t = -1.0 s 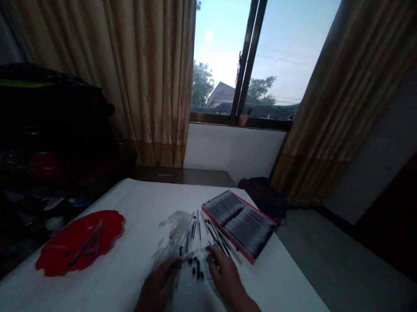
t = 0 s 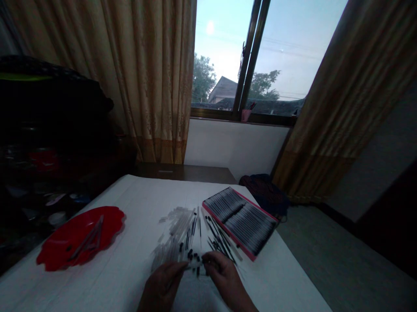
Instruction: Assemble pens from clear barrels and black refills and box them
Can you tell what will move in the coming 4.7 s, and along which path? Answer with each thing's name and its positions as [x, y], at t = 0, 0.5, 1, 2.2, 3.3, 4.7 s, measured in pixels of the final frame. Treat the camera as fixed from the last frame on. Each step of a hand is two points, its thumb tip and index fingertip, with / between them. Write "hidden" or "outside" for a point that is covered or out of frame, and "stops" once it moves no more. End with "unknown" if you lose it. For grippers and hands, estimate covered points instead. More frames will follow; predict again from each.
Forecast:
clear pen barrel: [192, 264] [193, 265] [193, 266] [190, 269] [192, 279] [193, 282]
left hand: [183, 273]/[189, 264] [182, 273]/[188, 264] [182, 273]/[188, 266] [181, 277]/[188, 268] [181, 285]/[188, 276] [179, 290]/[186, 279]
right hand: [207, 265]/[201, 261] [208, 265]/[201, 263] [207, 267]/[200, 264] [202, 266]/[199, 267] [203, 275]/[203, 284] [203, 271]/[204, 289]

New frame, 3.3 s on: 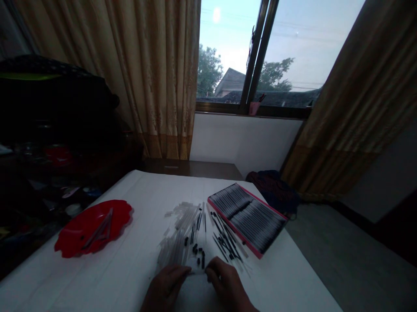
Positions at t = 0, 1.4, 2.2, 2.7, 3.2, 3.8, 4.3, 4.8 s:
clear pen barrel: [197, 272] [197, 275] [198, 276] [198, 276] [198, 275] [196, 277] [188, 269] [198, 245]
left hand: [186, 278]/[193, 270] [184, 282]/[191, 272] [185, 284]/[192, 273] [184, 284]/[191, 273] [183, 285]/[190, 273] [185, 284]/[188, 272] [176, 276]/[180, 265] [166, 235]/[166, 232]
right hand: [207, 269]/[208, 277] [207, 265]/[209, 283] [208, 276]/[210, 283] [208, 275]/[210, 281] [211, 277]/[211, 278] [206, 281]/[200, 272] [201, 273]/[194, 268] [210, 252]/[204, 249]

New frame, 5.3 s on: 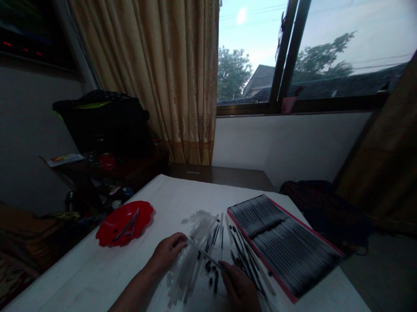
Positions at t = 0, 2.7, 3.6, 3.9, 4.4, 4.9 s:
right hand: [223, 274]/[217, 263] [319, 236]/[319, 236] [319, 243]/[313, 238] [300, 236]/[296, 228] [218, 231]/[209, 230] [224, 239]/[221, 239]

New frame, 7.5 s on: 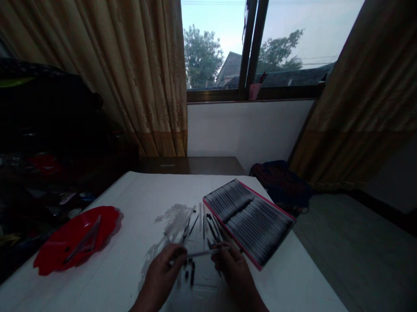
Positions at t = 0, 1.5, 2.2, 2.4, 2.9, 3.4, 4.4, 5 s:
clear pen barrel: [201, 254] [198, 249] [193, 257] [189, 258] [185, 259] [186, 260] [183, 267] [183, 274]
left hand: [186, 255]/[186, 254] [178, 244]/[180, 240] [174, 251]/[175, 248] [172, 252]/[173, 247] [166, 253]/[167, 248] [161, 255]/[161, 251] [167, 270]/[171, 262] [163, 278]/[167, 274]
right hand: [221, 247]/[216, 247] [213, 253]/[210, 250] [206, 260]/[202, 256] [202, 263]/[199, 259] [200, 266]/[196, 260] [200, 266]/[196, 261] [198, 270]/[194, 266] [198, 276]/[194, 268]

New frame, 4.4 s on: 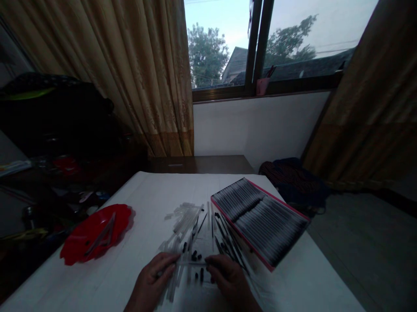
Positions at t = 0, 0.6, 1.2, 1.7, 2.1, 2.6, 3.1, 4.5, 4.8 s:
clear pen barrel: [193, 263] [193, 271] [190, 274] [187, 276] [185, 278] [184, 281] [187, 278] [227, 237] [211, 246]
left hand: [177, 266]/[181, 258] [174, 273]/[177, 269] [169, 277]/[175, 268] [164, 279]/[170, 272] [161, 282]/[168, 274] [160, 285]/[167, 277] [164, 284]/[171, 278] [165, 221]/[168, 218] [164, 223]/[165, 222]
right hand: [207, 267]/[203, 263] [207, 273]/[203, 265] [205, 278]/[203, 267] [204, 276]/[204, 276] [203, 276]/[202, 280] [202, 276]/[202, 287] [204, 268]/[207, 286] [227, 237]/[221, 234] [213, 250]/[210, 245]

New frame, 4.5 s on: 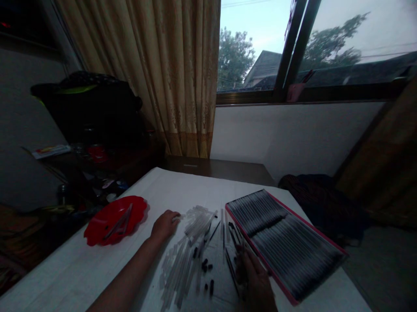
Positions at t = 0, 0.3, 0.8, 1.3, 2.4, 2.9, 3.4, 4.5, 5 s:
clear pen barrel: [243, 251] [224, 258] [180, 256] [177, 271] [210, 259] [305, 226] hidden hidden hidden
clear pen cap: [179, 217] [178, 218] [168, 255] [168, 270] hidden hidden hidden hidden hidden
left hand: [177, 220]/[180, 217] [176, 222]/[178, 221] [166, 264]/[169, 256] [165, 277]/[173, 270] [208, 248]/[204, 253] [175, 228]/[175, 223] unknown
right hand: [243, 252]/[236, 246] [227, 263]/[222, 255] [187, 259]/[179, 260] [184, 273]/[181, 281] [212, 262]/[208, 265] [302, 223]/[298, 222] [307, 232]/[304, 229] [217, 220]/[214, 217] [216, 218]/[214, 219]

